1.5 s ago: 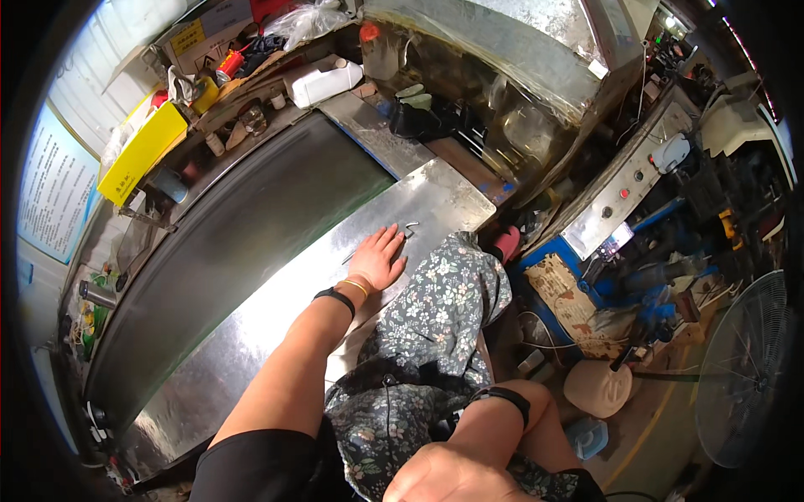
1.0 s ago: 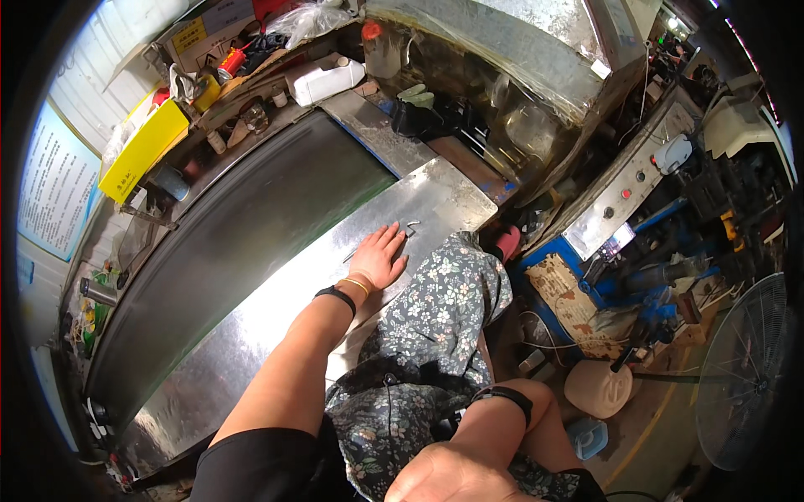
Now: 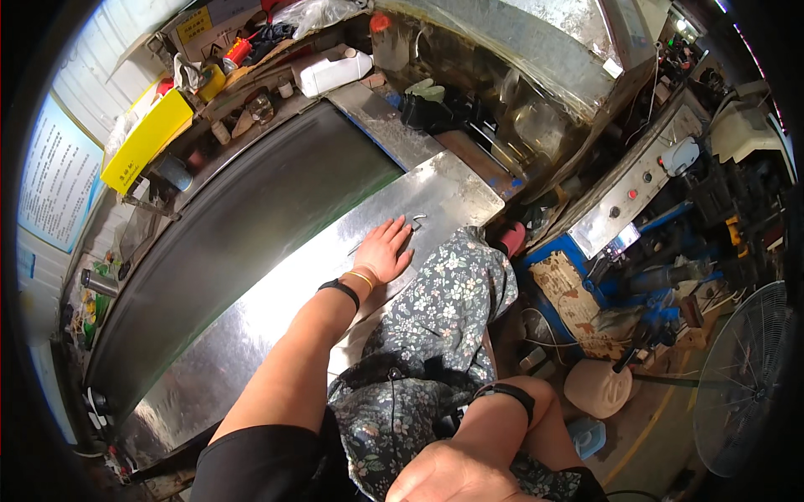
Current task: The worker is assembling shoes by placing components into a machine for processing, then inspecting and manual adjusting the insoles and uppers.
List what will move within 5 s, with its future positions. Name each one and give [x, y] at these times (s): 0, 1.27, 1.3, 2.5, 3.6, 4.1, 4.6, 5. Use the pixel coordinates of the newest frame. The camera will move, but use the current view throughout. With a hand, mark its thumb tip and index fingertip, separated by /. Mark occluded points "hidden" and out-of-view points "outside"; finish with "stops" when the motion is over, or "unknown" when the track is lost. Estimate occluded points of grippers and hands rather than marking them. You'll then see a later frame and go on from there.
black shoe on a last with white insole: [97, 404] [97, 404] [97, 404] [97, 404] [187, 303] [296, 251] [627, 472] [658, 444]
left hand: [409, 253]/[407, 226] [402, 250]/[402, 224] [402, 250]/[402, 223] [402, 246]/[402, 220] [187, 291]/[188, 300] [256, 343]/[254, 298] [449, 341]/[462, 267] [454, 317]/[454, 251]
right hand: outside outside outside [504, 492]/[459, 460] [414, 308]/[412, 307] [410, 261]/[434, 213] [455, 325]/[471, 295] [456, 306]/[465, 265]

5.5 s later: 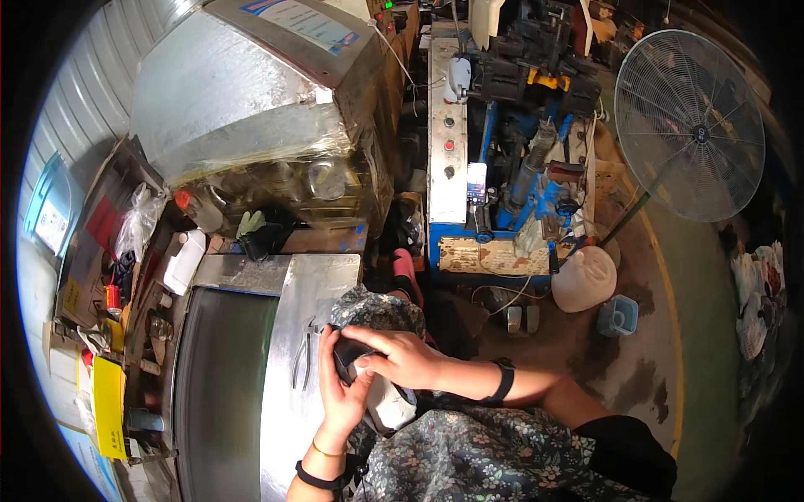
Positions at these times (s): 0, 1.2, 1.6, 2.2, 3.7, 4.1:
black shoe on a last with white insole: [376, 387] [336, 398] [336, 409] [361, 413] [437, 375] [374, 347]
left hand: [371, 369]/[334, 335] [308, 347]/[331, 321] [351, 397]/[319, 369] [305, 343]/[335, 328] [434, 413]/[435, 378] [334, 352]/[313, 338]
right hand: [363, 370]/[352, 333] [396, 371]/[389, 343] [370, 390]/[378, 352] [379, 397]/[378, 353] [471, 351]/[442, 337] [459, 325]/[440, 312]

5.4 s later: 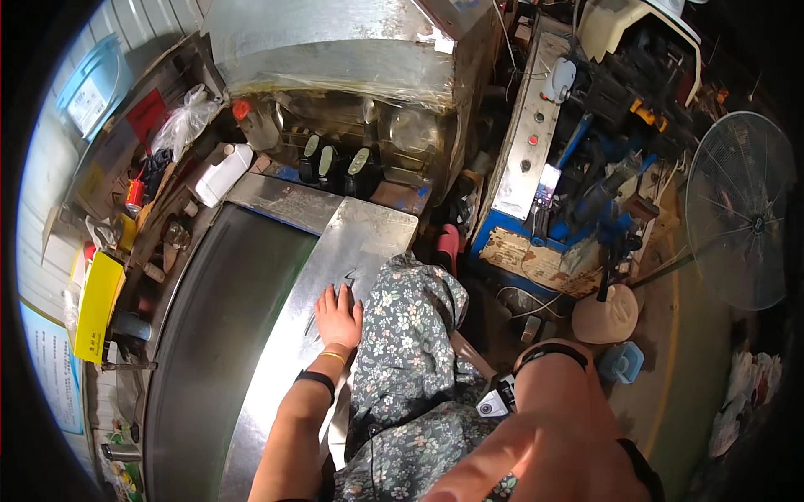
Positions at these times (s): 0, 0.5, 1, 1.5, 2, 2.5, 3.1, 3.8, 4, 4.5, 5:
black shoe on a last with white insole: hidden hidden hidden hidden hidden hidden hidden [166, 446] [166, 446] [184, 466] [192, 417]
left hand: [358, 304]/[342, 284] [350, 305]/[338, 285] [350, 307]/[337, 287] [349, 308]/[336, 289] [348, 296]/[326, 270] [605, 403]/[705, 377] [532, 456]/[695, 432] [284, 323]/[271, 306] [210, 412]/[191, 409] [203, 461]/[191, 476] [242, 391]/[245, 369]
right hand: [551, 489]/[521, 491] [533, 392]/[513, 391] [562, 293]/[551, 301] [586, 280]/[597, 287] [585, 272]/[587, 287] [588, 274]/[589, 287] [587, 272]/[588, 288] [482, 205]/[488, 205] [425, 216]/[430, 212] [500, 230]/[501, 222] [484, 276]/[476, 250]

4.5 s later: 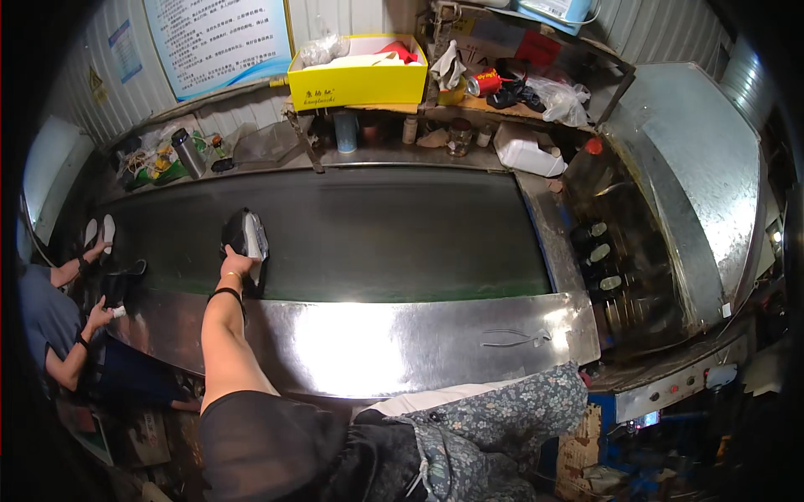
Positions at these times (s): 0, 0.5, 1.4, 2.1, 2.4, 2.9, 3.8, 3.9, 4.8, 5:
black shoe on a last with white insole: [246, 247] [526, 360] outside [613, 477] [600, 463] [598, 455] [589, 458] [587, 458] [598, 471] [584, 479]
left hand: [256, 259]/[225, 247] [452, 328]/[455, 310] outside/[620, 456] [575, 419]/[592, 389] [557, 430]/[571, 400] [567, 426]/[580, 396] [527, 432]/[535, 399] [527, 433]/[535, 400] [567, 409]/[580, 390] [557, 426]/[585, 389]
right hand: [611, 416]/[615, 412] [603, 435]/[614, 418] outside [566, 460]/[556, 453] [558, 440]/[542, 434] [558, 461]/[551, 445] [535, 444]/[564, 434] [533, 445]/[563, 436] [581, 403]/[583, 388] [570, 415]/[588, 393]

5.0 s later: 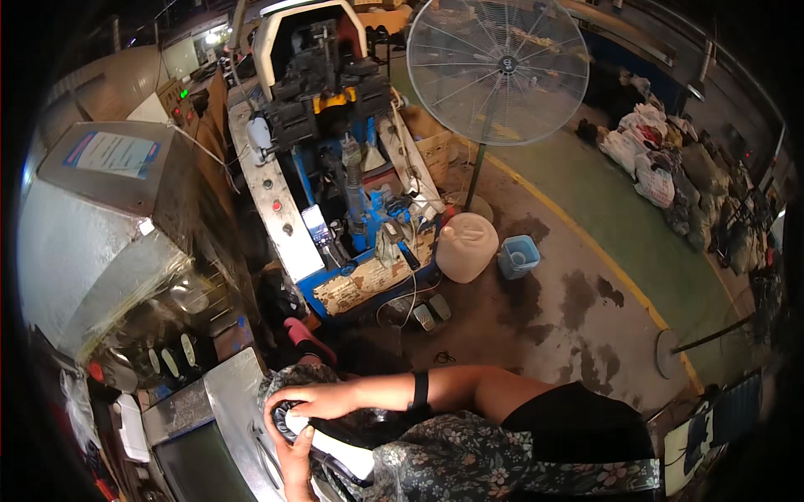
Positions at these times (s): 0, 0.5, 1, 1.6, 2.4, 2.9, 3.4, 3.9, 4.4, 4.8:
black shoe on a last with white insole: [329, 447] [334, 441] [357, 423] [194, 339] [182, 322] stops
left hand: [311, 430]/[267, 403] [364, 430]/[307, 397] [248, 448]/[234, 440] [290, 446]/[266, 441] [285, 450]/[262, 442] [290, 413]/[281, 394] [339, 359]/[334, 337] [272, 459]/[249, 446] [283, 465]/[258, 456] [283, 462]/[258, 452]
right hand: [296, 416]/[267, 405] [333, 370]/[300, 362] [403, 354]/[390, 367] [211, 358]/[210, 322] [336, 348]/[333, 351] [378, 409]/[377, 410] [382, 392]/[376, 390] [389, 407]/[390, 408] [392, 261]/[408, 237] [395, 252]/[410, 241]

